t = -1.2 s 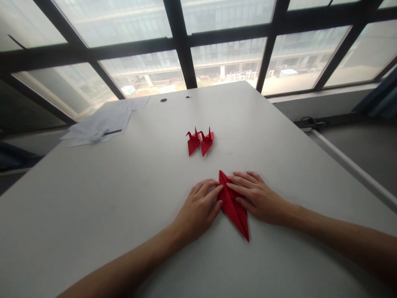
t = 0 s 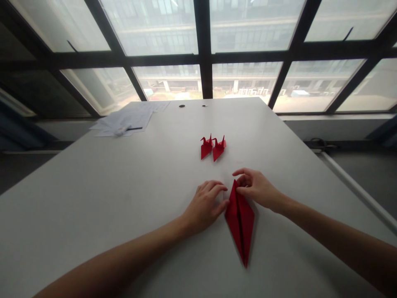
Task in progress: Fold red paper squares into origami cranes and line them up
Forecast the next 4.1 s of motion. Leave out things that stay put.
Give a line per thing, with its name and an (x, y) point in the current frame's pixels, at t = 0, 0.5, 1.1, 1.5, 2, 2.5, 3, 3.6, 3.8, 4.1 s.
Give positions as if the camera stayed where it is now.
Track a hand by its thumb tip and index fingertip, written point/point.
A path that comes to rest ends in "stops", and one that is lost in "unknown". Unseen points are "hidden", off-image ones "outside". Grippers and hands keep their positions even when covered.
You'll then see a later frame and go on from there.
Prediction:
partly folded red origami paper: (240, 219) (226, 214) (227, 218) stops
left hand: (227, 201)/(229, 192) (223, 181)/(225, 184) (223, 183)/(224, 192) (224, 185)/(225, 195) (223, 187)/(223, 194) (223, 186)/(224, 192) (225, 187)/(224, 191) (222, 180)/(222, 186) (225, 185)/(222, 191) (223, 184)/(222, 188)
right hand: (239, 191)/(232, 177) (224, 185)/(222, 170) (226, 185)/(224, 188) (227, 186)/(225, 190) (226, 188)/(224, 191) (224, 192)/(226, 181) stops

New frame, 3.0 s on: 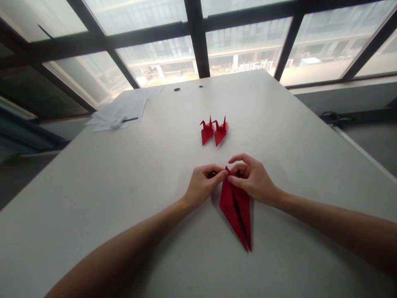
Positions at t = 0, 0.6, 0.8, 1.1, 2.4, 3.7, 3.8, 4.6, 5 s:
partly folded red origami paper: (236, 206) (236, 206) (236, 204) (236, 205) (231, 213) (229, 215) stops
left hand: (230, 172)/(229, 176) (225, 165)/(226, 172) (229, 170)/(227, 176) (227, 169)/(227, 173) (230, 174)/(229, 179) (232, 176)/(230, 181) stops
right hand: (228, 177)/(229, 165) (227, 178)/(228, 165) (228, 176)/(230, 163) (226, 177)/(228, 163) (230, 171)/(230, 175) stops

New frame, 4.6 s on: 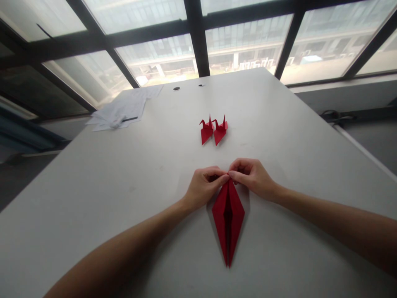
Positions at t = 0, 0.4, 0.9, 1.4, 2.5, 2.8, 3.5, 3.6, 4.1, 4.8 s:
partly folded red origami paper: (228, 215) (229, 215) (228, 212) (229, 190) (246, 166) (247, 166) (243, 169) (242, 169) (241, 167) (239, 166)
left hand: (232, 176)/(231, 181) (231, 177)/(232, 181) (228, 174)/(227, 178) (227, 184)/(230, 165) (236, 206)/(233, 179) (229, 189)/(233, 175) (226, 178)/(228, 181) (226, 179)/(228, 180) (236, 195)/(241, 174) (233, 206)/(221, 177)
right hand: (228, 173)/(230, 176) (229, 174)/(231, 177) (232, 170)/(232, 174) (239, 167)/(234, 158) (245, 188)/(238, 163) (244, 187)/(237, 162) (248, 170)/(244, 173) (248, 167)/(243, 168) (250, 163)/(242, 160) (240, 196)/(233, 166)

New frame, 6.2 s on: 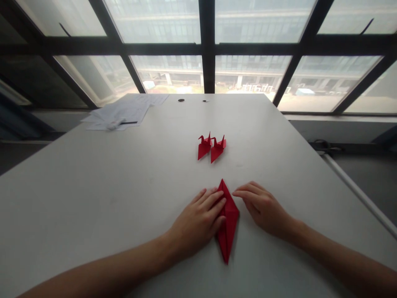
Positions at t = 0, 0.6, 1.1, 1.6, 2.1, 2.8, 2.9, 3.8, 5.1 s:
partly folded red origami paper: (226, 217) (224, 210) (216, 197) (215, 196) (217, 198) stops
left hand: (223, 218)/(230, 201) (229, 228)/(230, 207) (222, 214)/(226, 195) (221, 212)/(225, 195) (215, 201)/(221, 194) (217, 199)/(221, 196) (217, 199)/(222, 196) (217, 201)/(226, 196) (222, 222)/(219, 192)
right hand: (245, 199)/(231, 197) (238, 205)/(231, 200) (239, 202)/(231, 192) (246, 196)/(240, 182) (238, 197)/(235, 198) (239, 195)/(236, 200) (238, 195)/(236, 199) (238, 194)/(237, 197) (232, 225)/(229, 191)

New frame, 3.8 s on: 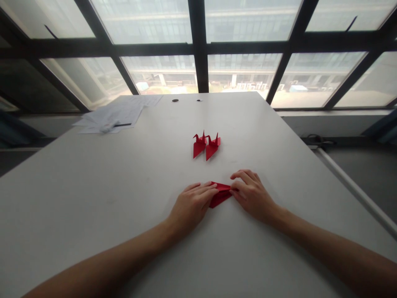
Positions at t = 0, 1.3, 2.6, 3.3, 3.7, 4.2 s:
left hand: (213, 197)/(221, 192) (218, 217)/(215, 188) (218, 233)/(209, 194) (222, 216)/(212, 186) (214, 197)/(219, 192) (215, 199)/(219, 197)
right hand: (233, 189)/(232, 192) (228, 219)/(224, 186) unknown

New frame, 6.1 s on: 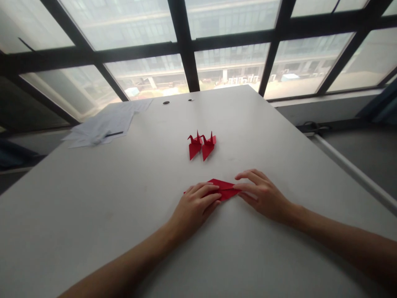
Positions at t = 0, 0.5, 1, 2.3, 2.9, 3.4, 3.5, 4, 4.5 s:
left hand: (218, 202)/(224, 197) (218, 197)/(220, 198) (215, 193)/(218, 194) (212, 203)/(224, 196) (213, 202)/(224, 195) (212, 193)/(213, 196) (212, 193)/(212, 196) (211, 194)/(213, 195) (214, 204)/(229, 193)
right hand: (240, 193)/(233, 191) (235, 192)/(234, 197) (235, 190)/(235, 194) (239, 211)/(235, 188) (237, 215)/(229, 188) (236, 215)/(227, 190) (236, 215)/(227, 190) (236, 214)/(225, 193) (237, 212)/(225, 188)

